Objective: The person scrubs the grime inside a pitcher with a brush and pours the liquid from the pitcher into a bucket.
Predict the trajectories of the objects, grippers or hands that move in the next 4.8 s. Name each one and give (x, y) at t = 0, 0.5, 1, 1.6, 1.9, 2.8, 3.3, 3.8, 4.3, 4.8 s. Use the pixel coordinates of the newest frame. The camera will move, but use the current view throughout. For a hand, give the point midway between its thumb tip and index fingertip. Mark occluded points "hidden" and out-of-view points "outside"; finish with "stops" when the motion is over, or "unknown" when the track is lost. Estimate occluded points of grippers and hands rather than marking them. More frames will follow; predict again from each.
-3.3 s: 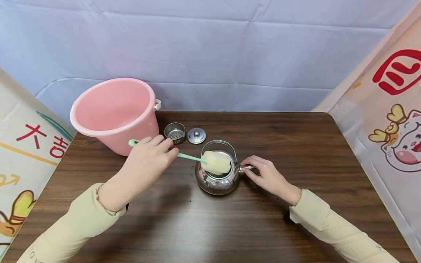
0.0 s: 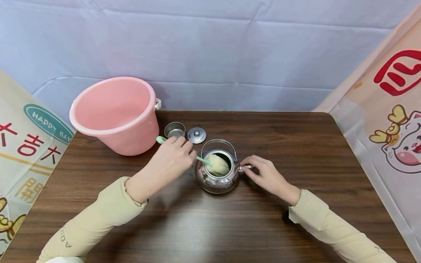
green-handled sponge brush: (201, 159) (200, 162) (203, 165) (207, 163) (206, 160) (201, 159) (200, 161) (200, 164) (203, 168) (206, 164)
left hand: (192, 153) (192, 156) (196, 158) (199, 156) (198, 155) (194, 156) (194, 156) (192, 159) (197, 162) (200, 159)

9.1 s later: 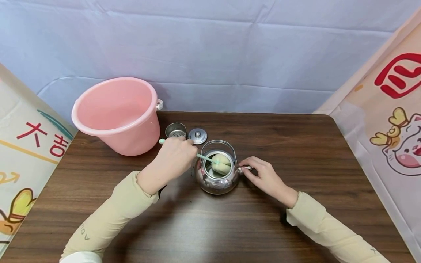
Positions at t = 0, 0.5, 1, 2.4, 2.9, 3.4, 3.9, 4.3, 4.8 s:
green-handled sponge brush: (204, 158) (199, 158) (198, 159) (202, 167) (206, 166) (207, 161) (204, 159) (200, 161) (198, 163)
left hand: (193, 154) (189, 156) (187, 158) (192, 164) (196, 164) (196, 160) (195, 159) (192, 161) (190, 164)

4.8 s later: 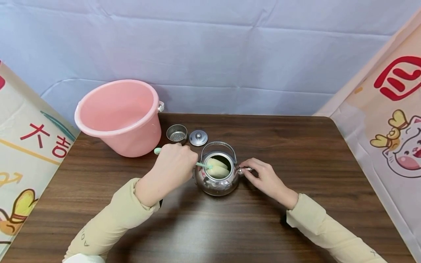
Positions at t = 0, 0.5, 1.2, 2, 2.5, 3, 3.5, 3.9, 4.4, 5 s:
green-handled sponge brush: (199, 164) (199, 166) (202, 171) (206, 170) (208, 167) (206, 163) (202, 160) (199, 162) (198, 166) (199, 169)

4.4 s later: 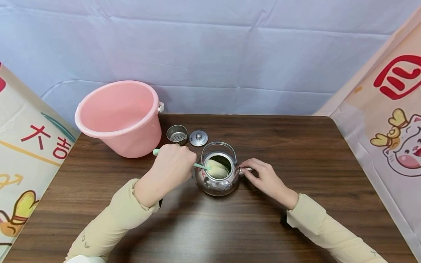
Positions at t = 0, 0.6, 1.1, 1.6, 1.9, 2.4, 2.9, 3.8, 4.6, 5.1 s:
green-handled sponge brush: (199, 166) (200, 169) (205, 170) (209, 167) (208, 164) (205, 160) (201, 163) (201, 166) (206, 170) (210, 168)
left hand: (189, 164) (189, 167) (195, 168) (199, 166) (198, 164) (196, 161) (193, 162) (190, 166) (195, 169) (199, 168)

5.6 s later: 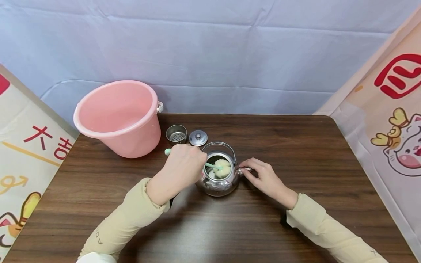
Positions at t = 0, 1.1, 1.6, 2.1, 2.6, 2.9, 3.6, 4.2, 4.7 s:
green-handled sponge brush: (209, 165) (202, 162) (199, 165) (200, 167) (205, 169) (207, 167) (206, 162) (201, 161) (197, 163)
left hand: (200, 166) (195, 162) (190, 165) (190, 166) (195, 167) (197, 166) (196, 161) (193, 162) (186, 164)

